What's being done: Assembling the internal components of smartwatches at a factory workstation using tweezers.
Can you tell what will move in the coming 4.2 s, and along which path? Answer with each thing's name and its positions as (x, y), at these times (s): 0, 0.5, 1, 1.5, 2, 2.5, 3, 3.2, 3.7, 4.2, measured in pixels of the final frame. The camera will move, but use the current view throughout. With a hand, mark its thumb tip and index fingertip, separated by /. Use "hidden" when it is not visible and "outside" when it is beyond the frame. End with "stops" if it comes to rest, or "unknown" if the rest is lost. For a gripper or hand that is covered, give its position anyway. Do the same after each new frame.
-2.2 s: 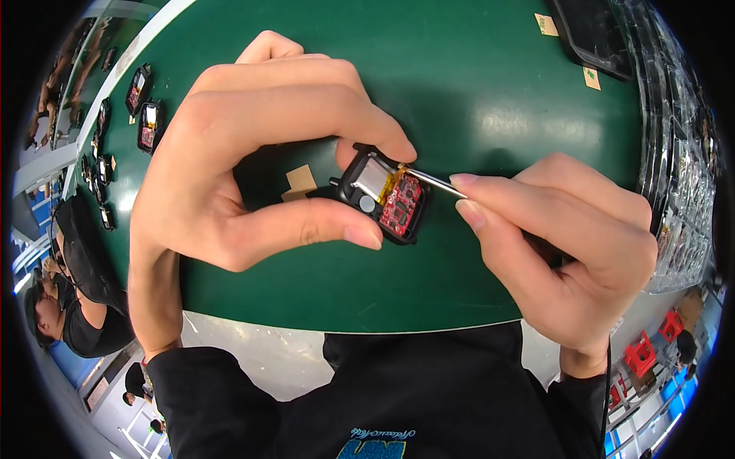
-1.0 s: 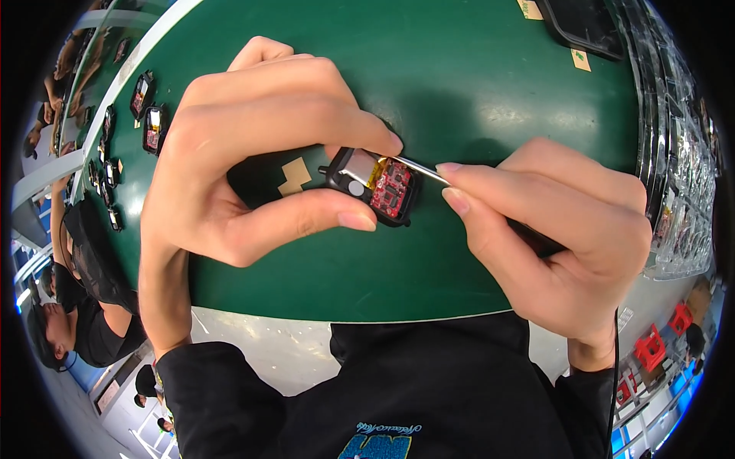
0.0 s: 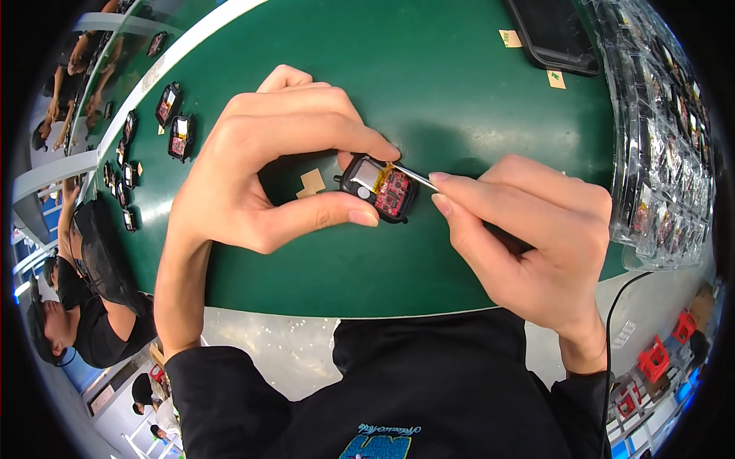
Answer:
metal tweezers: (423, 181) (443, 221) (433, 223) (488, 209) (435, 222) hidden (610, 305) (496, 216) (447, 174) (448, 171)
open black smartwatch case: (378, 188) (371, 182) (657, 37) (667, 59) (667, 59) (667, 59) hidden hidden hidden hidden
open black smartwatch case: (157, 44) (157, 44) (157, 44) (157, 44) (201, 39) (331, 52) (356, 94) (381, 144) (390, 171) (390, 165)
left hand: (359, 239)/(373, 152) (369, 213)/(387, 145) unknown
right hand: (459, 199)/(439, 179) (465, 248)/(466, 218) (438, 237)/(433, 214) (464, 207)/(463, 188) (448, 224)/(445, 204) unknown

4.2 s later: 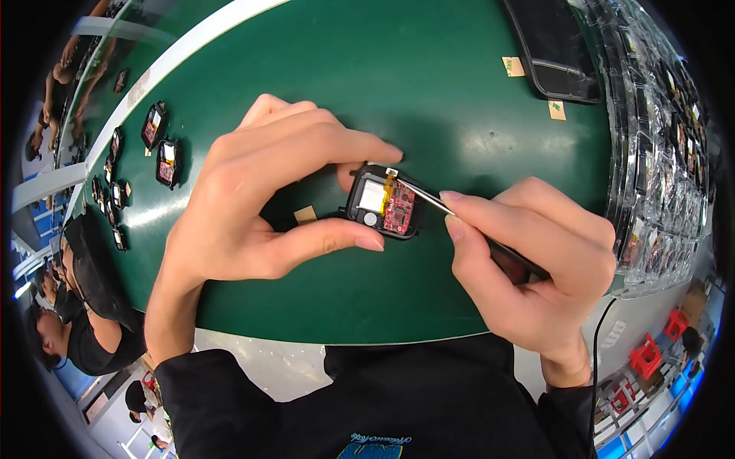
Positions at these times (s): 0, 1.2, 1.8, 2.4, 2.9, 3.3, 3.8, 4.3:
metal tweezers: (442, 207) (436, 213) (439, 215) (458, 211) (426, 211) (428, 217) stops
open black smartwatch case: (384, 203) (371, 217) (371, 220) (375, 225) (391, 203) (384, 203) stops
left hand: (369, 264)/(373, 156) (360, 283)/(367, 170) (365, 280)/(365, 178) (358, 263)/(369, 170) (382, 261)/(390, 163) (374, 255)/(396, 160) (371, 255)/(392, 160) (360, 258)/(385, 159)
right hand: (470, 224)/(454, 193) (463, 227)/(447, 205) (462, 230)/(448, 206) (474, 224)/(461, 203) (454, 228)/(439, 206) (457, 231)/(445, 210) stops

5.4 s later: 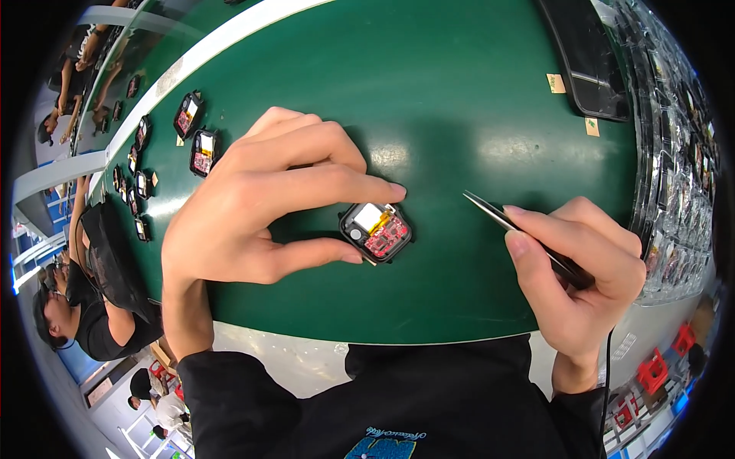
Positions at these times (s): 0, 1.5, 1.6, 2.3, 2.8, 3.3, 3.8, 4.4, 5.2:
metal tweezers: (508, 223) (456, 224) (457, 226) (457, 235) (458, 238) (495, 244) (463, 273) (487, 273) (515, 278)
open black smartwatch case: (376, 231) (410, 232) (409, 232) (405, 242) (406, 242) (407, 233) (580, 61) hidden hidden
open black smartwatch case: (215, 13) (215, 13) (215, 13) (215, 13) (215, 13) (215, 13) (215, 13) (299, 34) (424, 97)
left hand: (345, 272)/(381, 189) (390, 285)/(403, 190) (388, 285)/(401, 190) (388, 292)/(399, 206) (390, 292)/(399, 208) (389, 269)/(410, 198) (548, 109)/(564, 30) outside (405, 167)/(458, 52)
right hand: (522, 242)/(517, 210) (489, 241)/(477, 221) (489, 240)/(477, 221) (484, 246)/(471, 228) (481, 249)/(471, 229) (503, 254)/(503, 240) (468, 289)/(467, 270) (478, 284)/(480, 262) (503, 278)/(509, 255)

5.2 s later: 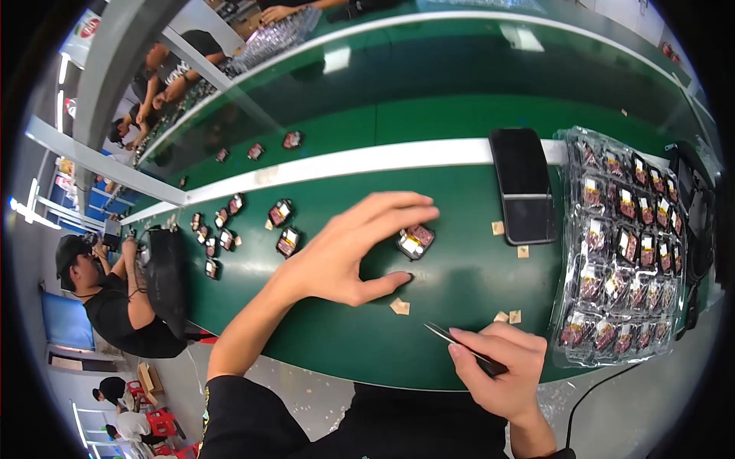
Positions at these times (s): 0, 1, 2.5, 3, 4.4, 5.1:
metal tweezers: (462, 347) (453, 309) (449, 313) (445, 311) (457, 314) (446, 329)
open black smartwatch case: (416, 240) (424, 302) (415, 307) (415, 308) (413, 304) (590, 182)
left hand: (403, 277)/(434, 216) (409, 336)/(427, 286) (401, 342)/(417, 291) (401, 342)/(415, 291) (400, 330)/(419, 285) (578, 203)/(597, 164)
right hand: (455, 348)/(456, 331) (465, 318)/(459, 304) (466, 321)/(458, 305) (465, 321)/(454, 306) (470, 324)/(465, 309) (450, 341)/(451, 330)

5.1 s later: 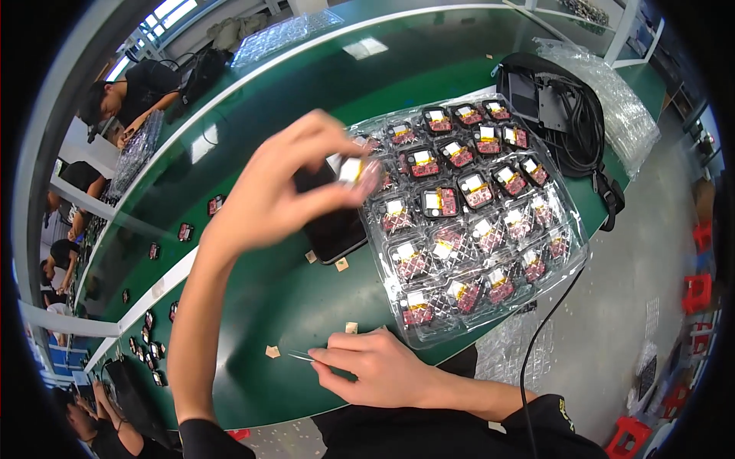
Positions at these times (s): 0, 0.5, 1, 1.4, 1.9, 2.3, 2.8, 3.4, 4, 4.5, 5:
metal tweezers: (311, 358) (322, 362) (336, 357) (335, 353) (331, 356) (331, 352) (341, 351) (337, 346) (307, 348) (305, 346) (299, 345)
open black smartwatch case: (359, 174) (389, 134) stops
open black smartwatch case: (216, 205) (216, 205) (198, 223) (178, 242) (162, 260) (162, 324) (163, 339) stops
open black smartwatch case: (185, 232) (185, 232) (185, 232) (185, 232) (145, 272) (153, 314) (161, 315) stops
open black smartwatch case: (154, 251) (154, 251) (154, 251) (154, 251) (154, 251) (154, 251) (112, 304) (256, 332) (292, 352) (289, 355) (285, 356)
left hand: (354, 201)/(359, 154) (260, 172)/(257, 164) (225, 211)/(223, 204) (200, 221)/(196, 220) (182, 254)/(175, 243) (167, 290)/(167, 289) (145, 281)/(131, 271) (276, 353)/(248, 306) (287, 375)/(275, 335) (285, 381)/(272, 336) (283, 380)/(270, 335)
right hand: (321, 366)/(315, 357) (326, 370)/(319, 356) (328, 360)/(321, 349) (331, 357)/(322, 347) (325, 354)/(322, 344) (328, 351)/(325, 342) (335, 352)/(327, 342) (337, 348)/(327, 334) (321, 351)/(307, 342) (321, 348)/(304, 339) (321, 349)/(298, 339)

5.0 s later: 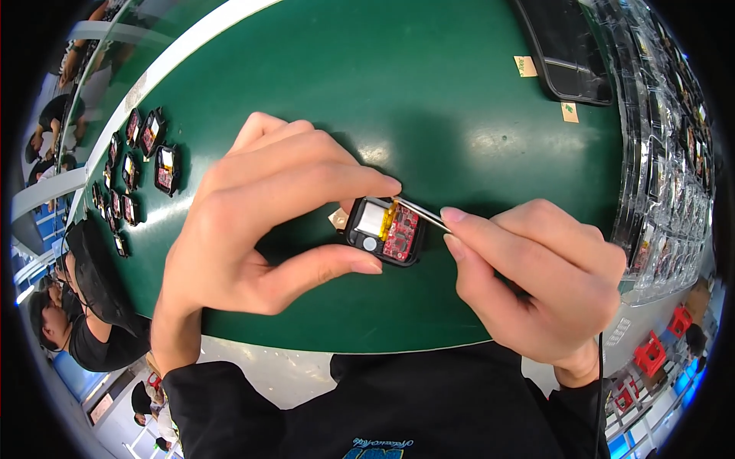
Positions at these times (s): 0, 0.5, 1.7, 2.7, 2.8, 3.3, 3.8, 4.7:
metal tweezers: (436, 219) (435, 225) (430, 231) (463, 269) (454, 275) (457, 278) (467, 281) (484, 270)
open black smartwatch case: (385, 229) (376, 237) (373, 243) (378, 231) (374, 229) (646, 35) hidden hidden
open black smartwatch case: (152, 132) (152, 132) (152, 132) (152, 132) (152, 132) hidden hidden (294, 124)
left hand: (368, 280)/(368, 177) (364, 295)/(370, 190) (363, 295)/(359, 199) (358, 270)/(370, 190) (356, 262)/(374, 190) (619, 58)/(636, 14) outside (307, 86)/(269, 86)
right hand: (471, 237)/(457, 212) (470, 236)/(452, 218) (462, 242)/(445, 222) (482, 280)/(485, 263) (474, 287)/(473, 269) (465, 292)/(462, 274) (468, 291)/(470, 269) (477, 267)/(478, 249)

